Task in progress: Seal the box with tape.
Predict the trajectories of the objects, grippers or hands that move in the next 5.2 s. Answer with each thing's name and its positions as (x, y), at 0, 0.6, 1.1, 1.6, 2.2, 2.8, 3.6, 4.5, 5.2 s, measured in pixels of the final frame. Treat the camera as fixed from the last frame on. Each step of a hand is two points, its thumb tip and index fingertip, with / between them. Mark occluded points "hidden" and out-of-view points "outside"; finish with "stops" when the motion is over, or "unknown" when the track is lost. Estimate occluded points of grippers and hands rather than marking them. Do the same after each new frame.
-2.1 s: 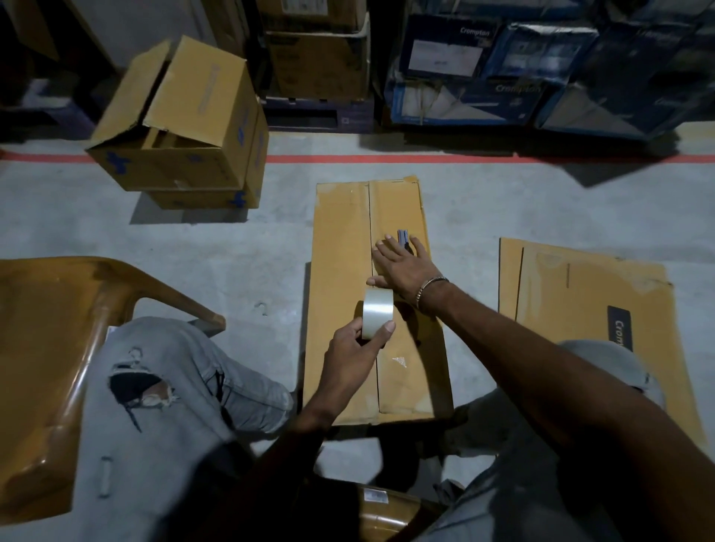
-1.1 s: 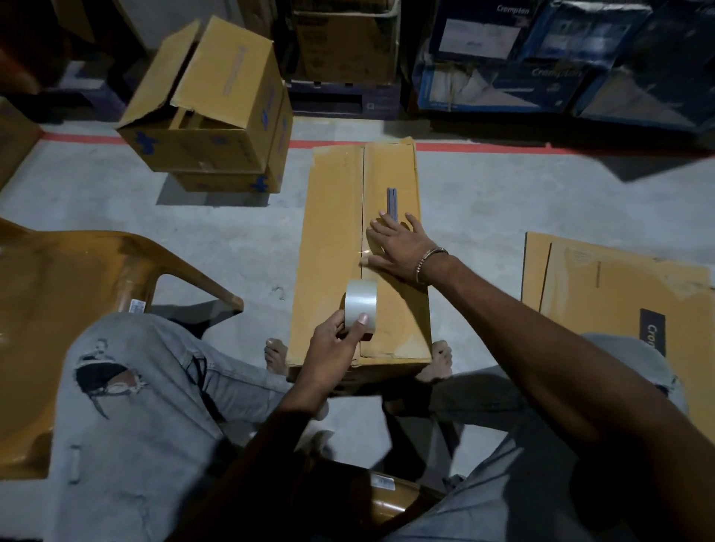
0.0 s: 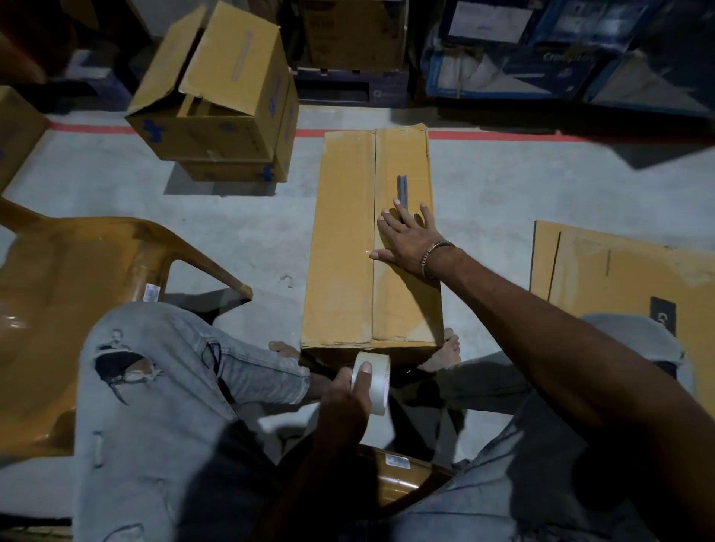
roll of clear tape: (373, 382) (376, 378) (376, 371) (374, 380) (379, 386) (373, 390) (374, 396) stops
metal utility knife: (402, 194) (402, 194) (402, 194) (402, 194) (400, 194) (421, 261) (410, 368) (396, 364) (414, 369)
left hand: (365, 364)/(365, 387) (370, 364)/(372, 374) (368, 343)/(376, 351) (366, 356)/(370, 362) (369, 356)/(369, 352) (375, 358)/(376, 356) (373, 360)/(372, 364) stops
right hand: (374, 250)/(384, 217) (371, 295)/(376, 261) (369, 334)/(374, 289) (368, 333)/(372, 289) (397, 205)/(412, 207) (421, 283)/(422, 280) (415, 367)/(421, 347) (407, 363)/(421, 348) (431, 364)/(442, 356)

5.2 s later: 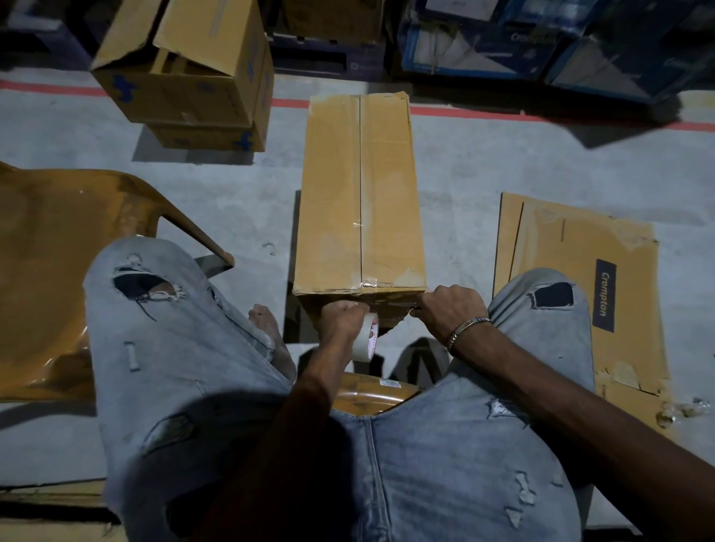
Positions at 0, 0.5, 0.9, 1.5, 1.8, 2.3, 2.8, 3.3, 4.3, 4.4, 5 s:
roll of clear tape: (365, 338) (351, 340) (296, 308) (314, 264) (343, 269) (360, 267) (348, 276) (259, 284) (271, 293) stops
metal utility knife: (402, 305) (393, 252) (363, 263) (406, 215) (405, 223) (431, 239) (453, 277) (479, 277) (446, 269) (445, 270) (321, 250)
left hand: (365, 306)/(364, 310) (354, 306)/(354, 310) (311, 264)/(310, 268) (328, 241)/(334, 235) (366, 264)/(369, 251) (378, 266)/(371, 208) (363, 281)/(345, 276) (289, 280)/(258, 287) (296, 280)/(273, 295) stops
right hand: (416, 303)/(425, 298) (396, 274)/(394, 269) (355, 299)/(376, 259) (376, 235)/(384, 240) (372, 252)/(377, 252) (385, 255)/(390, 260) (412, 277)/(417, 279) (432, 287)/(447, 288) (422, 286)/(432, 296) (421, 288)/(429, 299) (299, 287)/(326, 271)

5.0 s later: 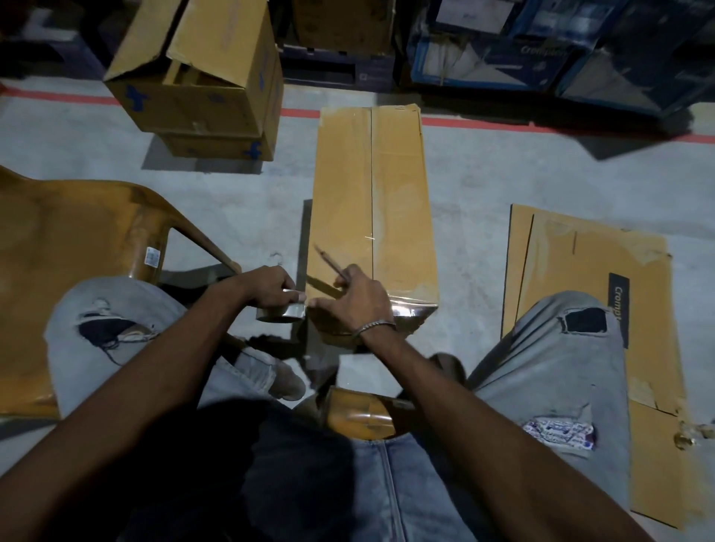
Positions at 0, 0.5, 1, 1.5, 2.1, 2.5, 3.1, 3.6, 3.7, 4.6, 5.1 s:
long closed cardboard box: (372, 209) (372, 209) (372, 209) (372, 209) (385, 199) (388, 200) (385, 198) (363, 198) (374, 197) (388, 200) (386, 198)
roll of clear tape: (281, 308) (280, 310) (281, 310) (280, 311) (308, 298) (318, 301) (303, 306) (287, 310) (296, 310) (286, 311) (289, 312)
metal utility knife: (335, 266) (365, 270) (444, 279) (437, 274) (461, 258) (461, 259) (460, 260) (476, 253) (456, 250) (435, 257) (348, 319)
left hand: (306, 297)/(285, 308) (306, 298)/(286, 308) (307, 299)/(283, 304) (307, 298)/(285, 306) (329, 294)/(316, 300) (336, 295)/(320, 303) (320, 301)/(302, 305) (313, 307)/(288, 308) (321, 305)/(291, 307) (313, 303)/(310, 294) (307, 294)/(310, 298)
right hand: (310, 302)/(338, 285) (373, 304)/(380, 283) (432, 327)/(444, 316) (405, 305)/(436, 296) (444, 299)/(461, 285) (418, 286)/(461, 284) (421, 291)/(463, 285) (434, 285)/(463, 272) (425, 280)/(445, 267) (414, 282)/(426, 277) (344, 336)/(343, 337)

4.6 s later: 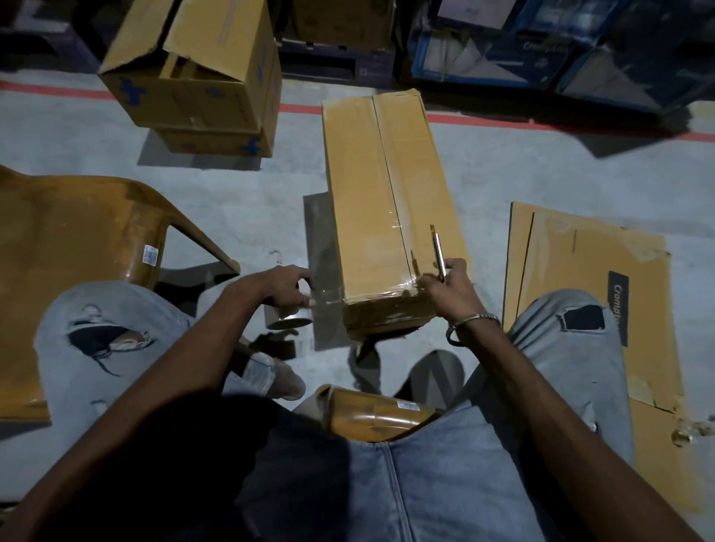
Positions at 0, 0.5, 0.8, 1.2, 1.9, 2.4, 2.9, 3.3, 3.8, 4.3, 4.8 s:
roll of clear tape: (288, 311) (291, 311) (291, 311) (291, 312) (292, 310) (281, 306) (281, 298) (282, 300) (282, 299) (284, 297) (295, 291)
metal utility knife: (439, 256) (352, 318) (335, 323) (333, 315) (332, 316) (350, 331) (362, 266) (353, 268) (357, 266) (354, 260) (396, 257)
left hand: (315, 302)/(312, 293) (309, 293)/(312, 297) (313, 296)/(313, 295) (318, 301)/(316, 297) (320, 301)/(319, 299) (307, 298)/(304, 296) (306, 287)/(301, 286) (307, 289)/(301, 287) (306, 289)/(305, 288) (309, 285)/(307, 284) (316, 276)/(315, 278)
right hand: (418, 281)/(430, 276) (349, 336)/(347, 337) (327, 341)/(337, 336) (325, 341)/(335, 327) (322, 339)/(336, 327) (341, 337)/(351, 334) (351, 279)/(370, 281) (335, 292)/(368, 276) (330, 284)/(372, 275) (340, 306)/(371, 274) (393, 250)/(383, 256)

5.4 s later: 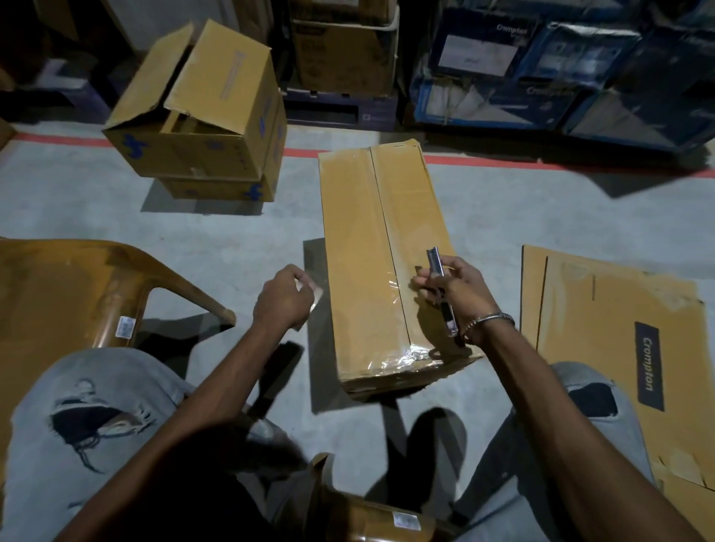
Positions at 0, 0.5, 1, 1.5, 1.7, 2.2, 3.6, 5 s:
long closed cardboard box: (389, 257) (390, 258) (393, 301) (390, 321) stops
roll of clear tape: (309, 298) (316, 276) (311, 316) (303, 301) (329, 256) (383, 236) (366, 206) (306, 206)
metal utility knife: (441, 291) (451, 255) (459, 329) (439, 323) (421, 301) (428, 279) stops
left hand: (303, 283)/(308, 282) (329, 272)/(310, 266) (327, 319)/(309, 310) (319, 302)/(300, 288) (351, 260)/(333, 242) (396, 245)/(389, 222) (398, 204)/(374, 204) (324, 197)/(314, 204)
right hand: (432, 278)/(430, 264) (448, 258)/(449, 249) (452, 319)/(461, 315) (428, 307)/(438, 306) (416, 290)/(426, 285) (436, 261)/(435, 258) (473, 215)/(484, 203) (461, 206)/(468, 202)

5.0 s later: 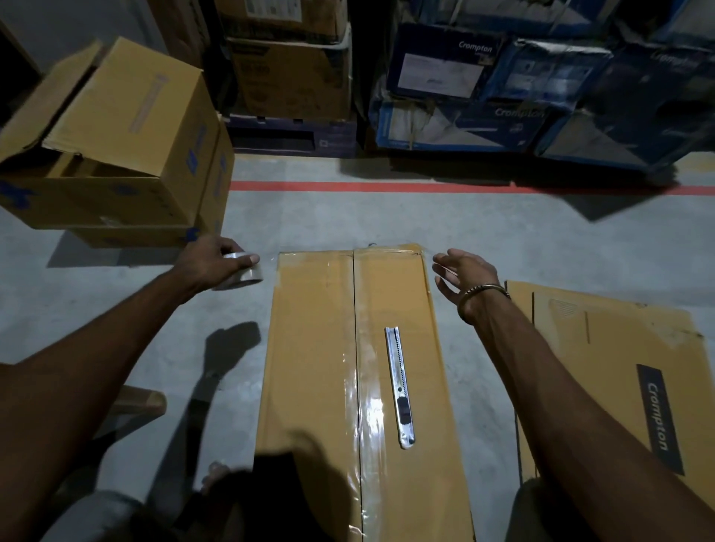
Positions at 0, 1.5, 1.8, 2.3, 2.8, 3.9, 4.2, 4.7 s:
roll of clear tape: (237, 272) (257, 283) (257, 285) (257, 287) (248, 288) (229, 282) (229, 274) (239, 269)
metal utility knife: (399, 387) (399, 387) (399, 387) (399, 387) (399, 387) (375, 368) (294, 324) (257, 292)
left hand: (260, 259)/(248, 266) (272, 268)/(262, 278) (270, 267)/(259, 280) (274, 263)/(258, 281) (263, 262)/(251, 281) (246, 254)/(257, 253) (259, 261)/(255, 255) (260, 257)/(257, 247)
right hand: (437, 261)/(444, 254) (301, 230)/(300, 225) (285, 250)/(299, 256) (381, 252)/(389, 250) (386, 258)/(401, 243) (367, 376)/(372, 380) (290, 324)/(297, 345) (256, 287)/(263, 321)

